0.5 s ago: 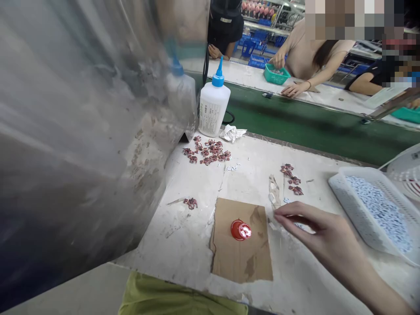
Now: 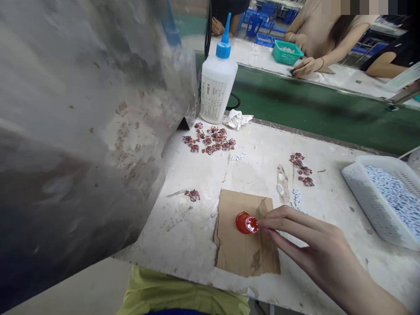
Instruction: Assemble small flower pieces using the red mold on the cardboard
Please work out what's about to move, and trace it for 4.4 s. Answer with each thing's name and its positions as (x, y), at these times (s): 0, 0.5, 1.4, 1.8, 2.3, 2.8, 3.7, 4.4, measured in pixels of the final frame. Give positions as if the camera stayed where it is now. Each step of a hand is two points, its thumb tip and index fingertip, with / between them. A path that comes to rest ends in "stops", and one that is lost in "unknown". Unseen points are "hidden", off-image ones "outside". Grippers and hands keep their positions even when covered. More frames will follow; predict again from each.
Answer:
dark red flower piece: hidden (195, 243) (204, 246) (216, 259) (213, 260) (218, 259) (220, 252) (226, 255)
tiny white and blue piece: (257, 226) (272, 228) (281, 246) (243, 168) hidden hidden hidden hidden
tiny white and blue piece: hidden hidden hidden hidden hidden (290, 215) (288, 222) (258, 225)
right hand: (271, 226)/(259, 230) (270, 226)/(270, 231) (279, 243)/(280, 253) (246, 169)/(243, 172) (303, 197)/(300, 198) (303, 222)/(291, 218) (300, 230)/(291, 226) (270, 225)/(261, 228)

